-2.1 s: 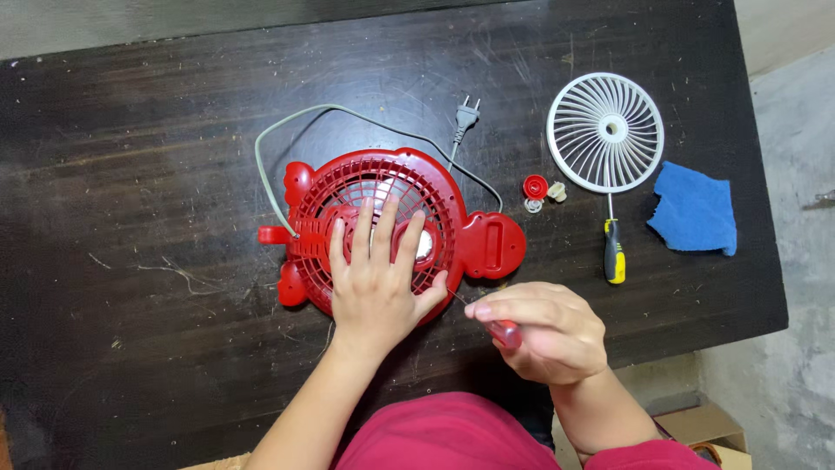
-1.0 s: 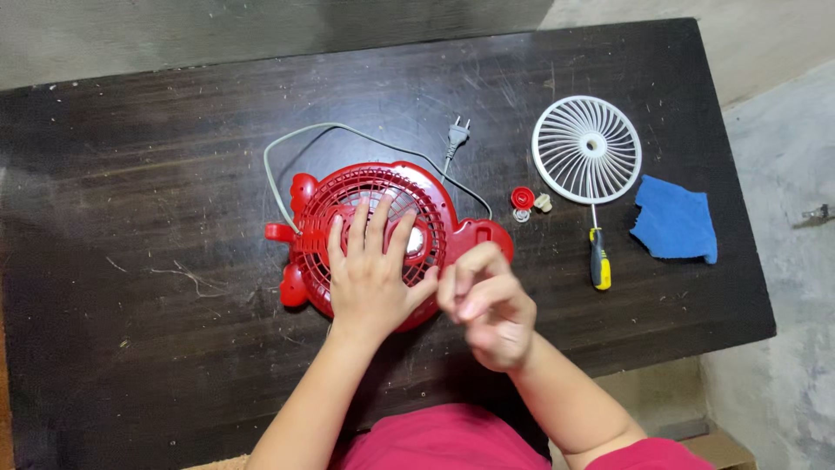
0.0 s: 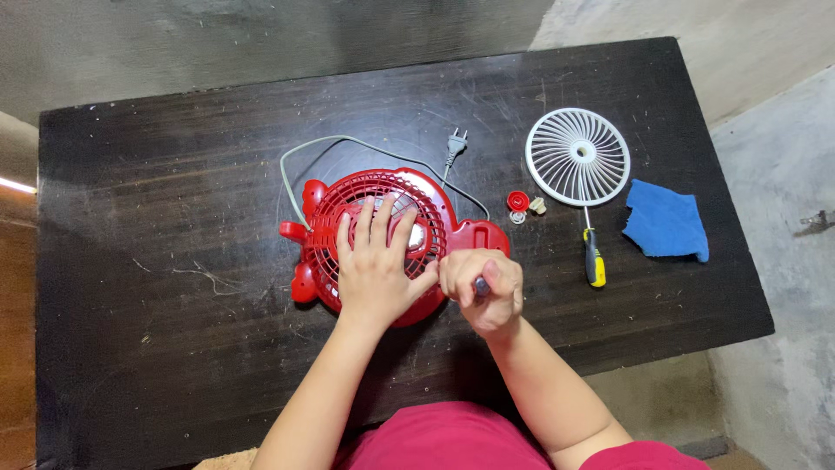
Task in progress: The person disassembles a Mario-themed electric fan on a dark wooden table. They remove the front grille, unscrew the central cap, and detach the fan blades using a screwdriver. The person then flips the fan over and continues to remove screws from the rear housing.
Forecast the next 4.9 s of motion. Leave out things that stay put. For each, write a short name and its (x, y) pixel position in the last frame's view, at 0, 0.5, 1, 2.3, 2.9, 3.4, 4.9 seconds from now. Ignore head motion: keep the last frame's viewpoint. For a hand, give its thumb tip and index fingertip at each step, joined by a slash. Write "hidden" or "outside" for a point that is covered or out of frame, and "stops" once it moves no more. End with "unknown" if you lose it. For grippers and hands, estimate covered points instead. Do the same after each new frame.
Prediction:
long red-handled screwdriver: (478, 283) (474, 275) (467, 269) (470, 263) (437, 277) (461, 263) (465, 269)
left hand: (435, 266)/(410, 209) (436, 266)/(409, 209) (434, 265)/(409, 207) (434, 262)/(409, 205) (428, 259)/(411, 208) (436, 263)/(411, 209) (464, 295)/(476, 282)
right hand: (493, 269)/(465, 291) (527, 297)/(475, 256) (486, 276)/(469, 255) (491, 248)/(463, 249) (448, 264)/(424, 280) (482, 252)/(451, 275) (455, 278)/(472, 257)

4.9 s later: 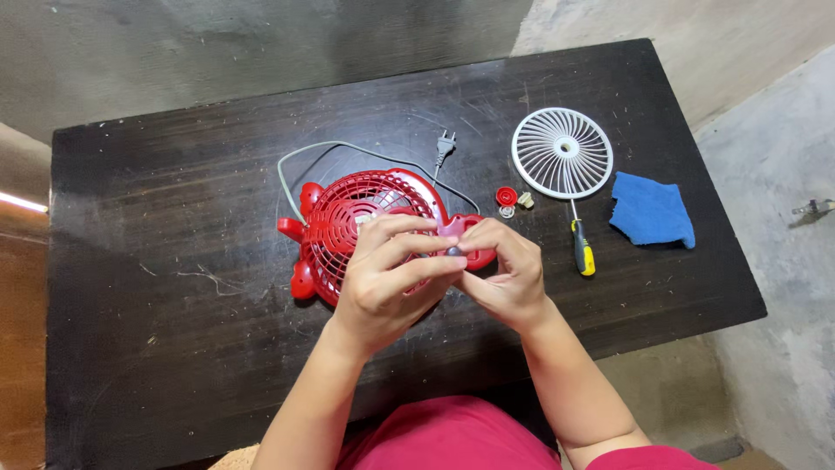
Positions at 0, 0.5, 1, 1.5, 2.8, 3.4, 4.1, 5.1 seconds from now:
long red-handled screwdriver: (453, 253) (451, 245) (446, 254) (437, 264) (451, 260) (445, 257) (448, 281) (457, 263)
left hand: (453, 277)/(461, 261) (441, 269)/(437, 231) (421, 280)/(410, 212) stops
right hand: (446, 265)/(460, 243) (453, 260)/(461, 234) (441, 257)/(448, 235) (430, 281)/(431, 272) (460, 262)/(453, 245) (447, 257)/(445, 241) (448, 287)/(446, 270) (463, 265)/(465, 248)

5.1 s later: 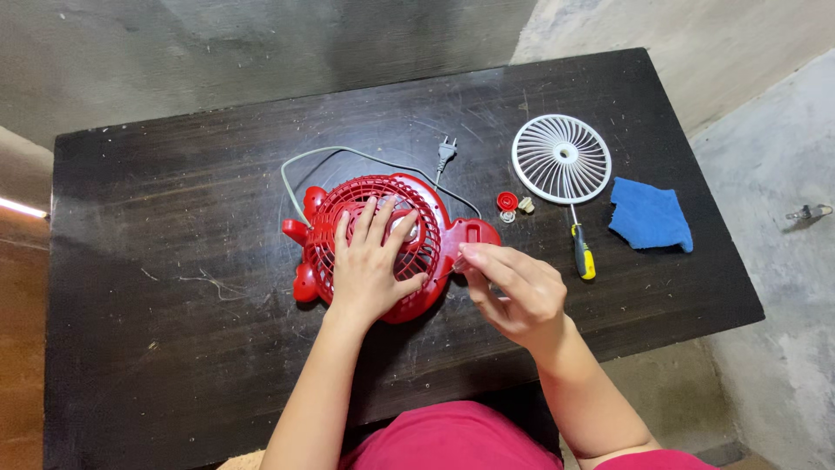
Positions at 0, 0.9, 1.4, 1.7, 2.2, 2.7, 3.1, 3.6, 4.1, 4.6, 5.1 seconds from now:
right hand: (466, 265)/(469, 247) (467, 266)/(479, 250) (461, 258)/(459, 239) (455, 254)/(456, 235) (456, 258)/(464, 246) (472, 252)/(487, 237) (466, 265)/(460, 250) (463, 255)/(467, 231) (452, 267)/(454, 253) (455, 254)/(484, 239) (469, 254)/(468, 240)

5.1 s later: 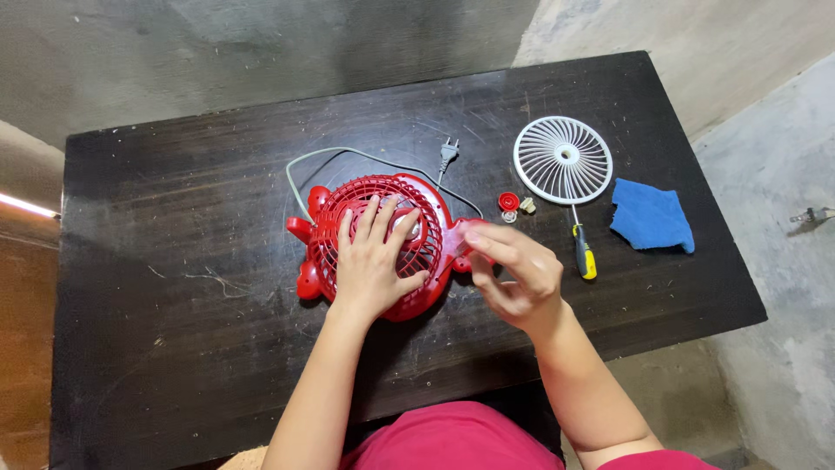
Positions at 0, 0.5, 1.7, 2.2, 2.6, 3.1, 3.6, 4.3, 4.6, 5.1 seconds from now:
red electric fan housing: (386, 244) (386, 244) (386, 239) (388, 238) (381, 242) (382, 229) stops
long red-handled screwdriver: (466, 245) (472, 245) (532, 192) (499, 214) (483, 212) (482, 193) stops
left hand: (424, 279)/(415, 210) (423, 277)/(414, 209) (434, 279)/(428, 215) (425, 259)/(423, 219) (416, 253)/(415, 211) (411, 238)/(411, 207) (407, 228)/(406, 198) (420, 240)/(426, 221) (420, 239)/(419, 221) (511, 257)/(515, 213)
right hand: (472, 250)/(471, 235) (468, 251)/(483, 227) (555, 224)/(574, 221) (510, 243)/(521, 243) (492, 247)/(500, 242) (453, 270)/(440, 261) (448, 258)/(427, 249) (449, 255)/(444, 255) (444, 259)/(454, 261) (503, 252)/(521, 212)

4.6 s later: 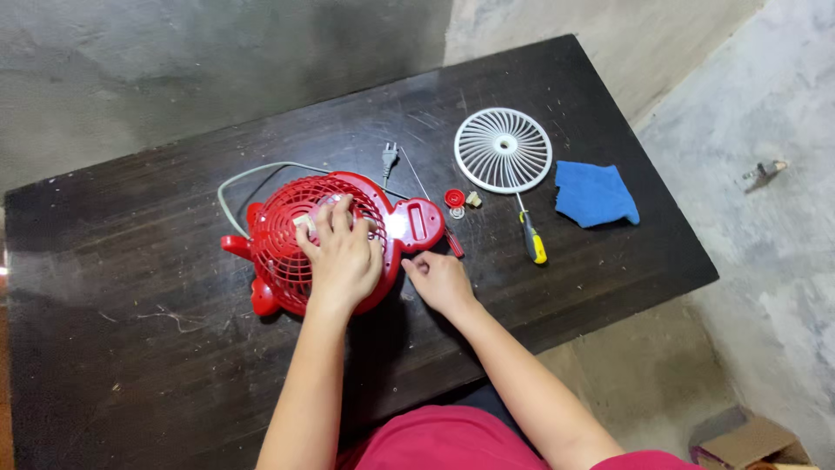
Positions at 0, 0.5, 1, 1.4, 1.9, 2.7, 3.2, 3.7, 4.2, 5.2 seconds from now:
yellow and black screwdriver: (530, 231) (530, 231) (530, 231) (547, 246) (595, 207) (397, 226) (371, 231) (374, 230) (382, 241) (383, 226)
left hand: (371, 246)/(368, 228) (462, 252)/(458, 208) (527, 252)/(529, 217) (539, 227)/(520, 190) (522, 232)/(517, 198) (365, 228)/(353, 191) (366, 226)/(353, 190) (365, 227)/(354, 190) (380, 258)/(383, 213) (391, 260)/(365, 218)
right hand: (405, 262)/(416, 263) (455, 248)/(465, 207) (526, 252)/(535, 216) (538, 254)/(548, 234) (582, 219)/(641, 191) (400, 240)/(408, 199) (373, 255)/(374, 215) (378, 248)/(369, 207) (374, 258)/(378, 222) (394, 232)/(377, 207)

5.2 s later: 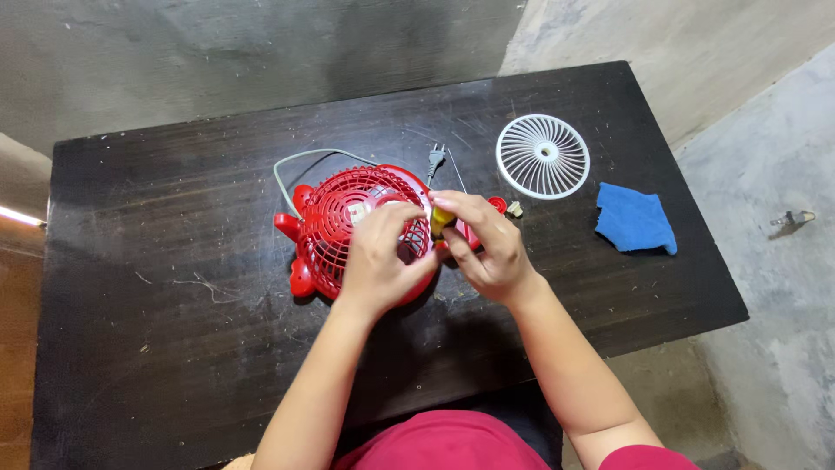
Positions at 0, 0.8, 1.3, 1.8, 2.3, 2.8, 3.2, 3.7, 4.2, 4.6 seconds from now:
yellow and black screwdriver: (441, 219) (436, 214) (450, 222) (443, 208) (442, 201) (435, 216) (430, 214) (433, 215) (425, 214) (425, 215)
left hand: (436, 255)/(417, 210) (421, 257)/(390, 192) (415, 275)/(400, 222) (403, 263)/(396, 226) (401, 266)/(391, 232) (401, 267)/(390, 233) (401, 269)/(391, 233) (397, 271)/(369, 240) (401, 272)/(353, 228) (396, 270)/(354, 230)
right hand: (451, 227)/(443, 200) (441, 231)/(434, 193) (424, 235)/(451, 197) (431, 221)/(443, 179) (432, 216)/(443, 169) (425, 232)/(433, 192) (417, 235)/(427, 194) (417, 230)/(435, 197) (422, 236)/(428, 200) (410, 233)/(426, 199)

